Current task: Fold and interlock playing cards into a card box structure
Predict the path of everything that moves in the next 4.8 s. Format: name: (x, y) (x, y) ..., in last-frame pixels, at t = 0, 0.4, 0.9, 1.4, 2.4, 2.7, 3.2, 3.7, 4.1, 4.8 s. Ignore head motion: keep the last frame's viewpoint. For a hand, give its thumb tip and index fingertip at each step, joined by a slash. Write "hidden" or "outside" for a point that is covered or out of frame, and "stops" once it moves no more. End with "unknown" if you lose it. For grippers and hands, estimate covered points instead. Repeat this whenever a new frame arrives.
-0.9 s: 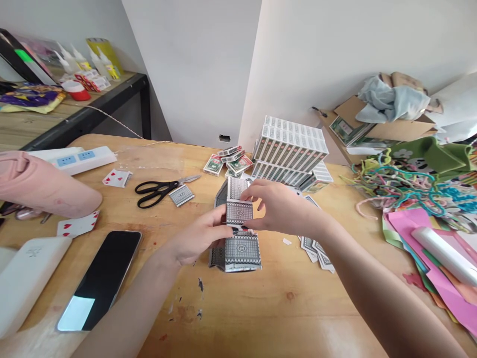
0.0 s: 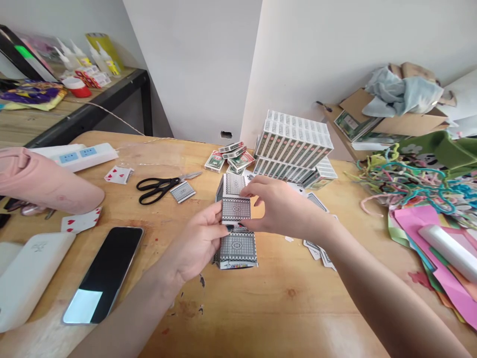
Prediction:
left hand: (239, 229)/(246, 200) (242, 232)/(250, 202) (244, 231)/(251, 196) (245, 230)/(252, 196) (243, 222)/(243, 195) (241, 219)/(238, 196) (240, 220)/(239, 197) (244, 224)/(247, 199) stops
right hand: (244, 222)/(242, 203) (247, 219)/(244, 203) (248, 221)/(244, 205) (247, 222)/(245, 207) (247, 218)/(249, 208) (246, 218)/(248, 202) (246, 218)/(247, 201) (248, 224)/(252, 205) stops

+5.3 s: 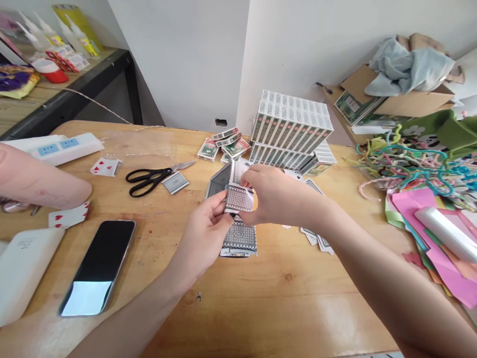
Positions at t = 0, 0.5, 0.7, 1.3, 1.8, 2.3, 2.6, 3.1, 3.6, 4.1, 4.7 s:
box made of folded playing cards: (235, 207) (233, 208) (233, 209) (232, 209) (226, 212) (229, 214) (230, 216) (230, 217) (228, 218) (236, 201) (233, 194)
left hand: (240, 212)/(236, 187) (237, 213)/(233, 191) (236, 214)/(235, 191) (236, 213)/(236, 191) (224, 206)/(232, 194) (227, 212)/(238, 205) (226, 213)/(239, 207) (226, 214)/(240, 207) (227, 214)/(241, 207) (236, 201)/(245, 191) (229, 199)/(238, 189)
right hand: (246, 212)/(247, 196) (245, 215)/(247, 201) (244, 217)/(248, 203) (242, 216)/(245, 199) (247, 198)/(248, 200) (262, 177)/(267, 187) (262, 180)/(267, 190) (271, 179)/(279, 188) (254, 186)/(267, 194) (263, 169)/(261, 162) (245, 205)/(248, 184)

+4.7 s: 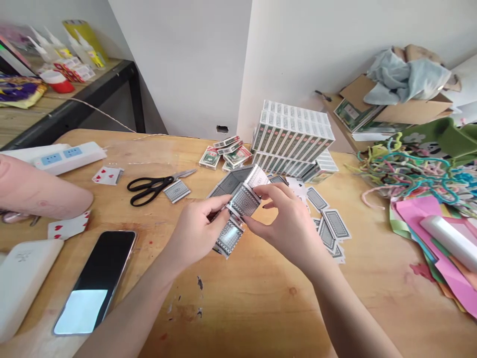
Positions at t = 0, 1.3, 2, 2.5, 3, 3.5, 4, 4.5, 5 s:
box made of folded playing cards: (236, 205) (227, 201) (225, 199) (225, 197) (222, 196) (215, 202) stops
left hand: (232, 211)/(241, 200) (231, 217)/(238, 201) (229, 216)/(237, 200) (232, 217)/(239, 204) (232, 222)/(242, 213) (239, 216)/(248, 221) (236, 213)/(239, 228) (237, 217)/(234, 233) (235, 216)/(246, 216)
right hand: (248, 216)/(251, 195) (247, 215)/(251, 195) (244, 214)/(252, 196) (247, 214)/(250, 202) (246, 216)/(249, 212) (236, 226)/(242, 216) (236, 224)/(243, 219) (236, 223)/(248, 220) (235, 223)/(243, 218)

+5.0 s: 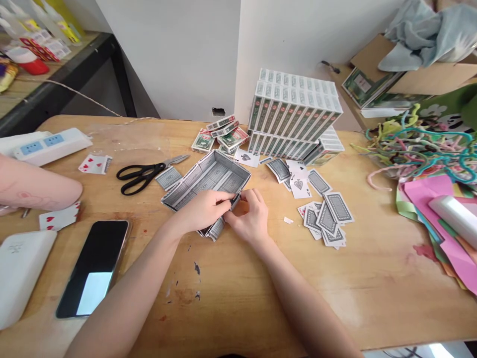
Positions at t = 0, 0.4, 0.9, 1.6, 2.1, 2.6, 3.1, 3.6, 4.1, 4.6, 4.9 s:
left hand: (230, 202)/(242, 203) (230, 200)/(238, 195) (229, 199)/(236, 194) (226, 197)/(232, 194) (226, 197)/(231, 194) (225, 196)/(230, 194) (224, 196)/(230, 193) (223, 197)/(230, 192) (221, 197)/(230, 193) (224, 202)/(233, 195) (225, 201)/(234, 200)
right hand: (230, 210)/(238, 204) (231, 211)/(236, 203) (230, 211)/(233, 203) (227, 211)/(231, 199) (225, 210)/(229, 199) (225, 210)/(228, 199) (222, 210)/(230, 198) (223, 208)/(230, 202) (222, 208)/(232, 202) (224, 207)/(234, 206) (225, 206)/(234, 206)

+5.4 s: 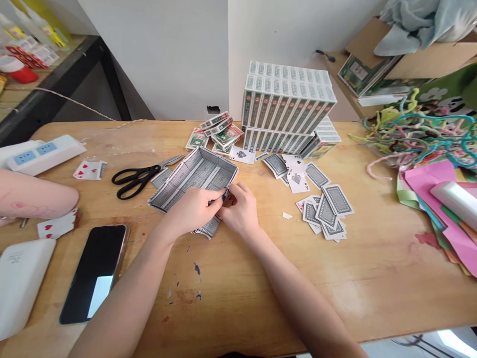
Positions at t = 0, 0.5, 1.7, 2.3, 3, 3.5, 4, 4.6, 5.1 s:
box made of folded playing cards: (196, 186) (196, 187) (202, 194) (203, 192) (207, 191) (201, 190) (202, 193) (196, 190) (197, 190)
left hand: (222, 200)/(230, 200) (216, 198)/(223, 211) (202, 187)/(207, 174) (205, 188)/(212, 175) (215, 190)/(223, 184) (216, 192)/(222, 182) (220, 192)/(209, 211) (222, 194)/(225, 184) (225, 196)/(227, 186)
right hand: (222, 204)/(232, 205) (220, 206)/(231, 204) (212, 211)/(224, 188) (214, 207)/(226, 189) (219, 207)/(226, 190) (222, 204)/(225, 193) (223, 208)/(226, 200) (223, 207)/(227, 187) (224, 204)/(225, 195)

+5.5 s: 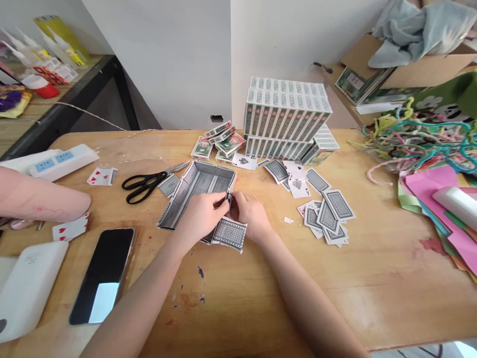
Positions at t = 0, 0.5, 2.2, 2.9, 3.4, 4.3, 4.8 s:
box made of folded playing cards: (200, 198) (197, 198) (226, 198) (255, 183) (259, 181) (254, 183) (252, 185)
left hand: (228, 203)/(232, 200) (226, 200)/(229, 199) (219, 196)/(230, 176) (223, 192)/(230, 176) (231, 202)/(230, 177) (237, 228)/(237, 188) (241, 231)/(238, 193)
right hand: (228, 210)/(229, 199) (225, 215)/(227, 201) (244, 184)/(232, 179) (278, 179)/(271, 176) (278, 178)/(271, 174) (271, 178)/(263, 178) (267, 180)/(259, 178)

